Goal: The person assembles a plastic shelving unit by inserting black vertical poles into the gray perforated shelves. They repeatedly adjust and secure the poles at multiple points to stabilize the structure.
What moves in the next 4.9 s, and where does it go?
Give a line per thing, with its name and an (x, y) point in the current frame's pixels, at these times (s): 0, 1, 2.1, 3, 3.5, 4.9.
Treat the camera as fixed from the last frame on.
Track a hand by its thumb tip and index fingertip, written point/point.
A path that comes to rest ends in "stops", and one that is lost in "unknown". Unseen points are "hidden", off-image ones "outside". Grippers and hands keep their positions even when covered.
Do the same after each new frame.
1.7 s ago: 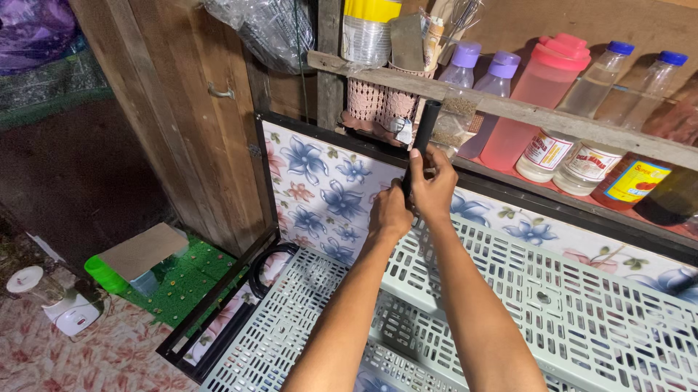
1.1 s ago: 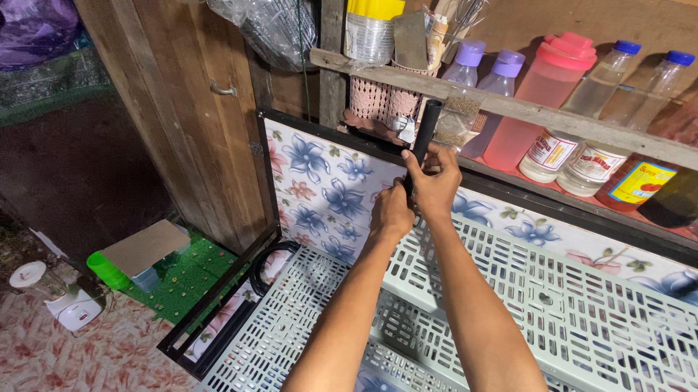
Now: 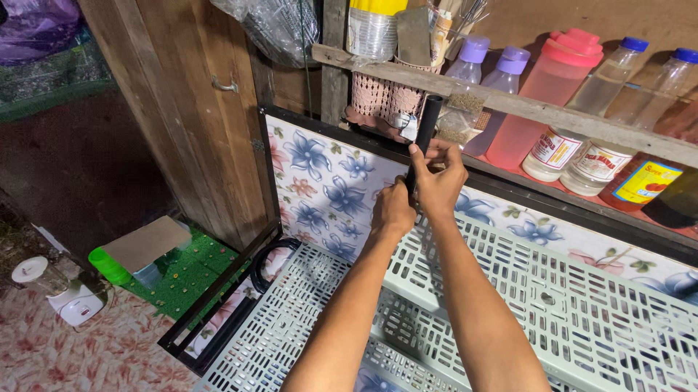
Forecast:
right hand: (413, 147)/(429, 143) (418, 148)/(439, 132) (421, 146)/(433, 132) (421, 146)/(432, 133) (412, 147)/(434, 132) (413, 145)/(434, 125)

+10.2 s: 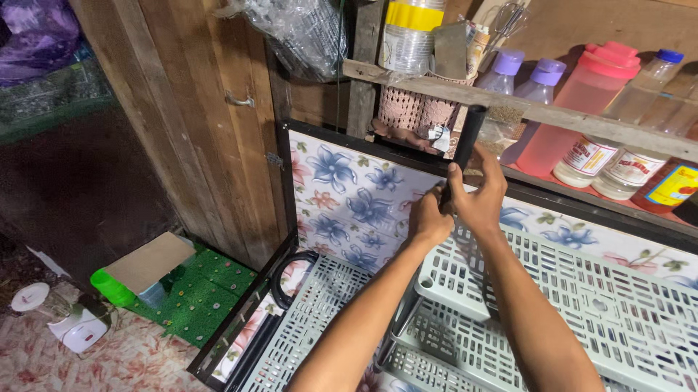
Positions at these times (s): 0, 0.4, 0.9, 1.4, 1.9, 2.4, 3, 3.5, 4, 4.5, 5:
black plastic pole: (461, 156) (420, 169) (292, 267) (257, 331) (252, 341) (249, 346) (255, 343) (255, 343) hidden hidden hidden
left hand: (449, 205)/(447, 196) (395, 208)/(390, 189) (271, 306)/(270, 297) (238, 371)/(230, 360) (231, 373)/(223, 363) (229, 376)/(226, 370) (295, 314)/(293, 302) (441, 307)/(446, 277) (465, 298)/(461, 272) (481, 236)/(452, 209) (596, 270)/(554, 232)
right hand: (455, 166)/(475, 141) (420, 158)/(470, 107) (304, 236)/(308, 223) (283, 310)/(277, 288) (272, 321)/(265, 300) (265, 326)/(264, 305) (303, 306)/(302, 274) (449, 320)/(453, 283) outside outside outside

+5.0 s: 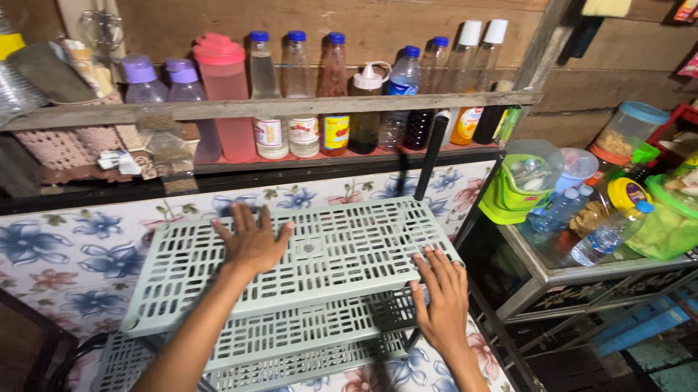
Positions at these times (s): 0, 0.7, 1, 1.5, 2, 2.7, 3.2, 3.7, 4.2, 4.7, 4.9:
left hand: (289, 225)/(261, 207) (435, 214)/(408, 189) (429, 201)/(418, 190) (421, 199)/(414, 193) (418, 198)/(412, 194) (419, 199)/(413, 194) (418, 203)/(415, 195) (409, 213)/(406, 201) (420, 198)/(414, 195) stops
right hand: (415, 281)/(418, 256) (424, 279)/(428, 253) (424, 281)/(429, 253) (433, 269)/(431, 250) (425, 266)/(426, 252) (426, 269)/(426, 253) (442, 194)/(449, 179) (431, 130)/(441, 121) (443, 117)/(431, 123) (422, 112)/(425, 134) (426, 114)/(433, 133)

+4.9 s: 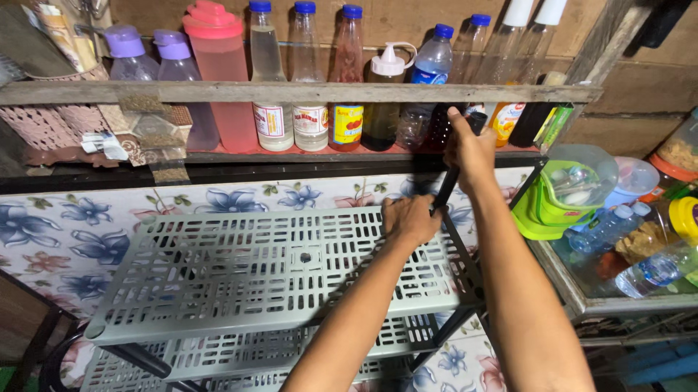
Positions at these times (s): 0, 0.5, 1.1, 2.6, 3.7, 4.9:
left hand: (444, 211)/(434, 205) (424, 216)/(424, 209) (425, 215)/(426, 206) (426, 208)/(431, 199) (423, 207)/(428, 200) (423, 208)/(436, 191)
right hand: (456, 111)/(463, 135) (452, 141)/(455, 146) (469, 135)/(452, 153) (446, 146)/(467, 143) (448, 145)/(470, 150) (446, 150)/(466, 154)

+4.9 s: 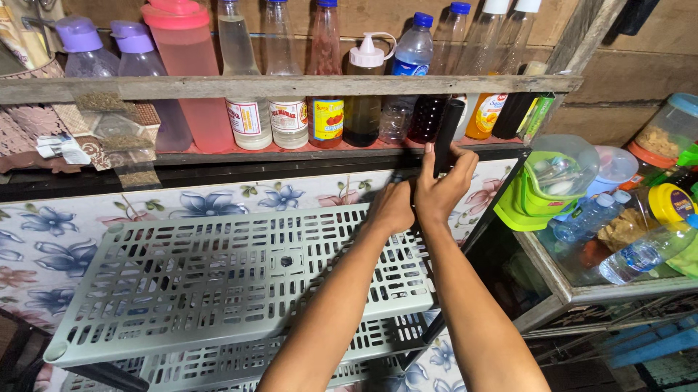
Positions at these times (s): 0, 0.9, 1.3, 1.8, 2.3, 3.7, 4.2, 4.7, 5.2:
left hand: (407, 207)/(420, 189) (407, 201)/(416, 188) (408, 205)/(415, 190) (407, 198)/(416, 192) (408, 198)/(418, 192) (406, 197)/(410, 197) stops
right hand: (430, 147)/(449, 151) (426, 152)/(432, 147) (423, 160)/(439, 157) (427, 160)/(437, 154) (425, 162)/(440, 156) (421, 165)/(441, 155) (420, 165)/(443, 159) (419, 164)/(438, 156) (421, 165)/(445, 156)

